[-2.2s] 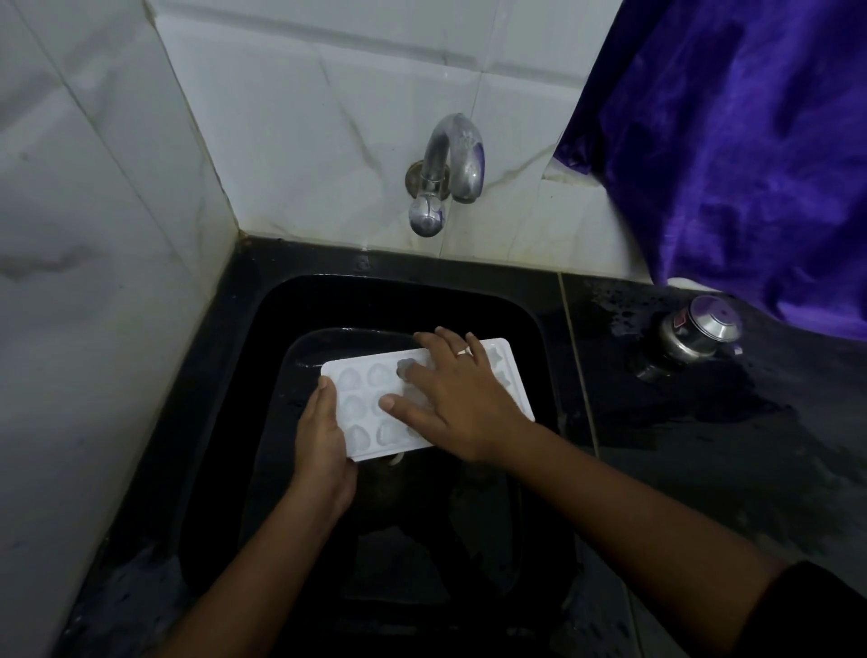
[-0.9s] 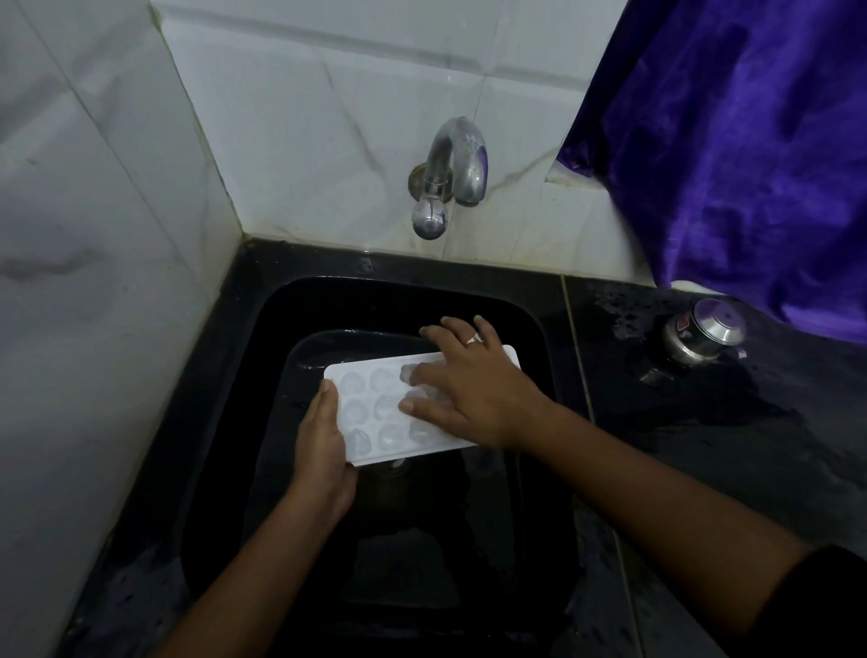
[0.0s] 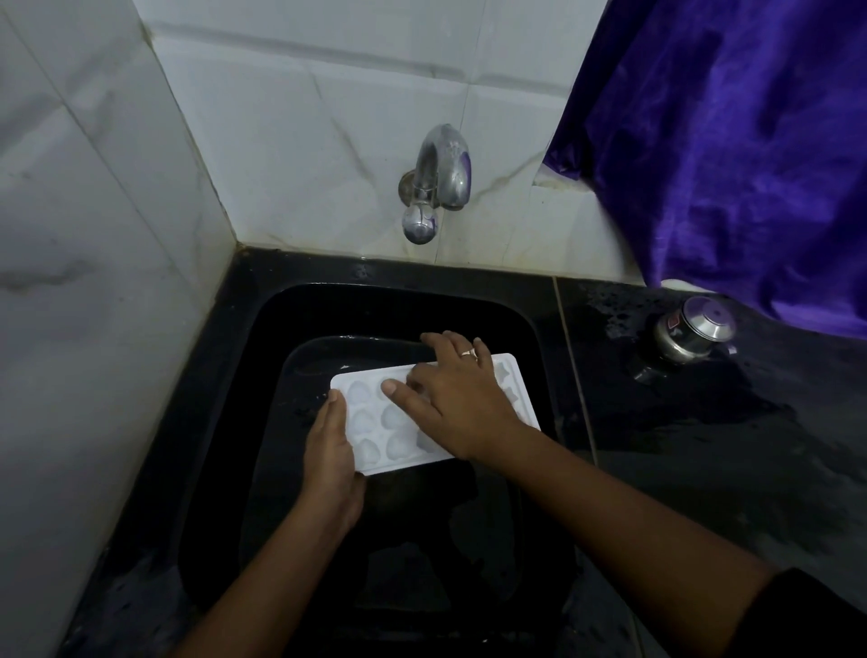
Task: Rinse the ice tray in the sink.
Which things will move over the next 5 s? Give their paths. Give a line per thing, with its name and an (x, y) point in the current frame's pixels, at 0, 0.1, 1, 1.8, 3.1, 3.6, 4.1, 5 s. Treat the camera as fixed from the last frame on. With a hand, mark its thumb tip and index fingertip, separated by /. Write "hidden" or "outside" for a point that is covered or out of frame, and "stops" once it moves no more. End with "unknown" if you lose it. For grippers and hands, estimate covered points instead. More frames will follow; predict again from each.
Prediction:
white plastic ice tray: (435, 412) (434, 408) (436, 411) (429, 416) (442, 420) (440, 424) stops
left hand: (339, 391)/(373, 396) (336, 389)/(370, 395) (336, 392)/(368, 394) (328, 395)/(361, 398) (342, 397)/(382, 407) (336, 397)/(380, 405) (339, 398)/(379, 407) (342, 404)/(386, 412)
right hand: (388, 383)/(408, 397) (387, 386)/(403, 395) (396, 400)/(409, 389) (397, 410)/(406, 391) (373, 421)/(389, 402) (379, 415)/(389, 399) stops

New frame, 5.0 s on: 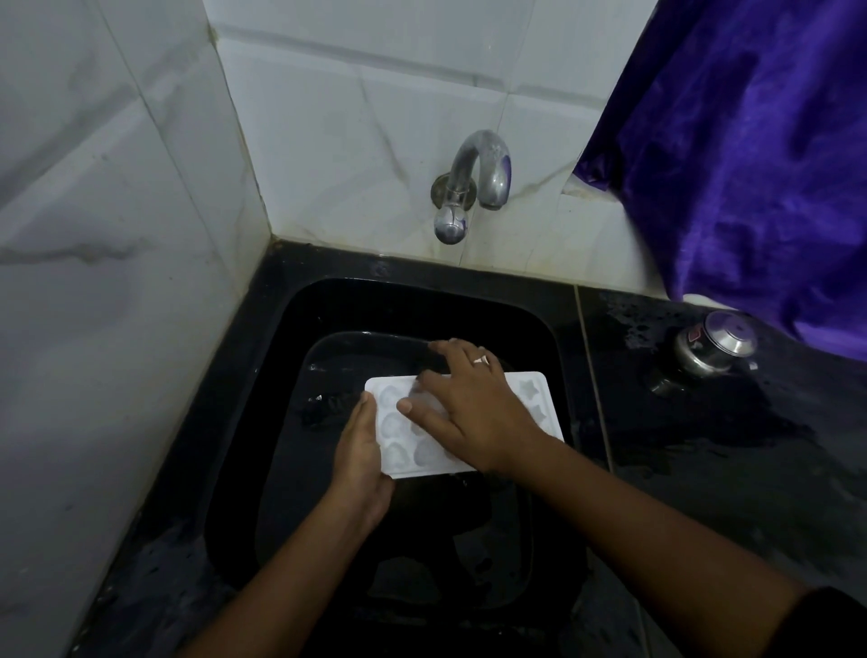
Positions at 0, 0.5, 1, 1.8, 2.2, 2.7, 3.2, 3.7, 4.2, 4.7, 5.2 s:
white plastic ice tray: (463, 423) (467, 427) (468, 430) (469, 427) (469, 428) (461, 421) (466, 427) (466, 432) (450, 413) (481, 429) (480, 432)
left hand: (368, 392)/(408, 403) (375, 390)/(409, 400) (370, 395)/(408, 407) (374, 390)/(409, 402) (375, 394)/(411, 406) (367, 390)/(405, 405) (366, 390)/(405, 404) (370, 401)/(407, 410) (353, 398)/(394, 409) (381, 421)/(420, 425) (379, 428)/(420, 427)
right hand: (404, 402)/(412, 393) (381, 411)/(391, 403) (383, 419)/(390, 408) (378, 416)/(388, 401) (376, 422)/(387, 408) (380, 421)/(386, 402) (378, 414)/(385, 401) (372, 433)/(386, 415) (392, 482)/(387, 425) (408, 486)/(407, 457) (416, 492)/(409, 460)

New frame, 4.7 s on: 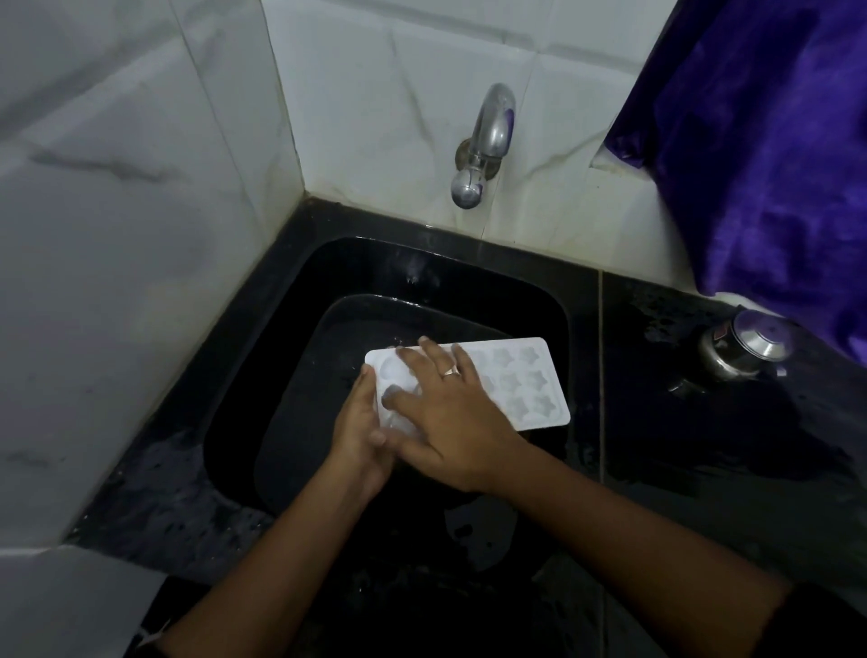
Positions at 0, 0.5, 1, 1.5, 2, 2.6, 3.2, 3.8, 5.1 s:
white plastic ice tray: (466, 389) (466, 392) (467, 395) (458, 394) (462, 397) (445, 384) (457, 393) (460, 391) (458, 383)
left hand: (369, 365)/(409, 378) (366, 371)/(409, 380) (366, 377)/(407, 388) (361, 377)/(404, 388) (367, 378)/(407, 388) (343, 368)/(384, 375) (359, 377)/(399, 385) (357, 365)/(396, 375) (360, 361)/(400, 372)
right hand: (378, 423)/(389, 402) (385, 429)/(390, 405) (388, 426)/(394, 409) (376, 437)/(385, 415) (377, 436)/(387, 415) (412, 451)/(404, 399) (401, 436)/(411, 407) (407, 429)/(413, 395) (395, 406)/(410, 391)

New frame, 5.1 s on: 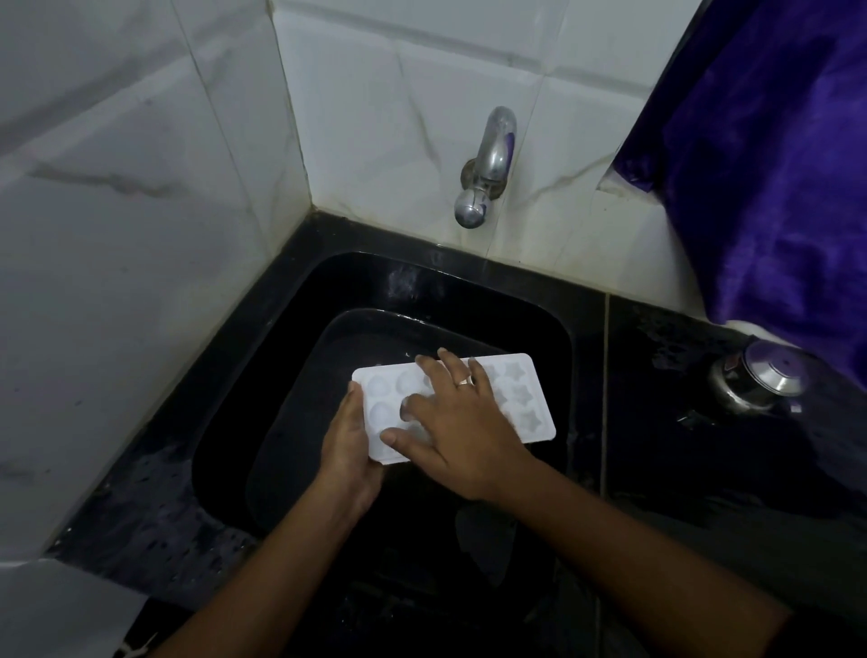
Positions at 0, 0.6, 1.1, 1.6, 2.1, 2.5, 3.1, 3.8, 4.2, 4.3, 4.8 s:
white plastic ice tray: (454, 407) (430, 394) (445, 404) (420, 399) (415, 388) (395, 373) (399, 376) (402, 379) (395, 388) (389, 377) (390, 382)
left hand: (354, 382)/(395, 393) (329, 375)/(369, 381) (341, 380)/(382, 388) (316, 367)/(359, 379) (315, 344)/(360, 359) (301, 331)/(350, 346) (298, 334)/(346, 350) (299, 334)/(347, 350) (295, 337)/(344, 350) (295, 332)/(342, 346) (291, 339)/(340, 354)
right hand: (386, 431)/(404, 414) (417, 453)/(416, 397) (412, 415)/(422, 399) (395, 427)/(403, 393) (367, 388)/(387, 382) (361, 391)/(374, 372) (357, 377)/(374, 371) (358, 391)/(374, 373) (384, 398)/(401, 378) (383, 405)/(403, 372) (390, 384)/(402, 375)

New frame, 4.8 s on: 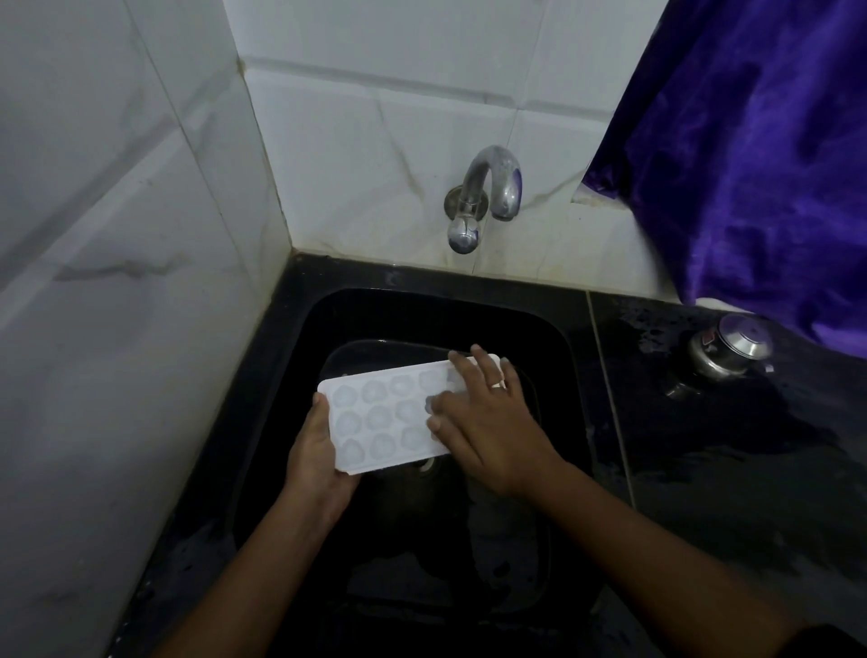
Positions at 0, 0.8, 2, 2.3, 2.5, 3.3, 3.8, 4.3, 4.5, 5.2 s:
right hand: (432, 418)/(434, 405) (431, 437)/(431, 407) (469, 431)/(459, 396) (459, 422)/(456, 396) (450, 416)/(455, 396) (464, 401)/(462, 391) (460, 419)/(457, 402) (456, 409)/(461, 400) (468, 408)/(462, 397) (464, 413)/(465, 399)

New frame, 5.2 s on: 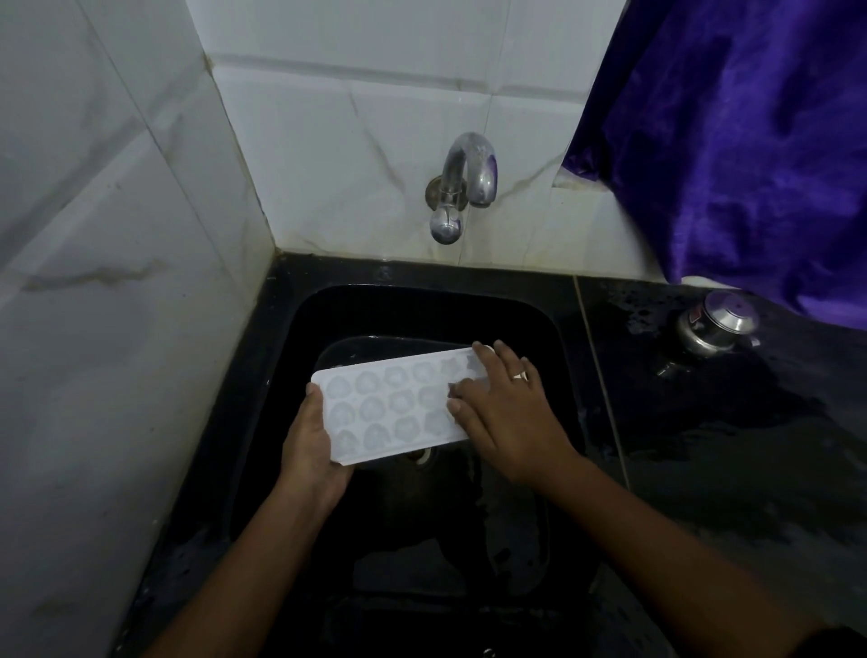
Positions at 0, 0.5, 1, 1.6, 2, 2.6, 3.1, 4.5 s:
right hand: (453, 403)/(455, 389) (462, 412)/(456, 395) (453, 410)/(459, 394) (470, 424)/(459, 387) (473, 390)/(468, 401) (466, 391)/(468, 410) (466, 399)/(481, 397) (458, 407)/(477, 391)

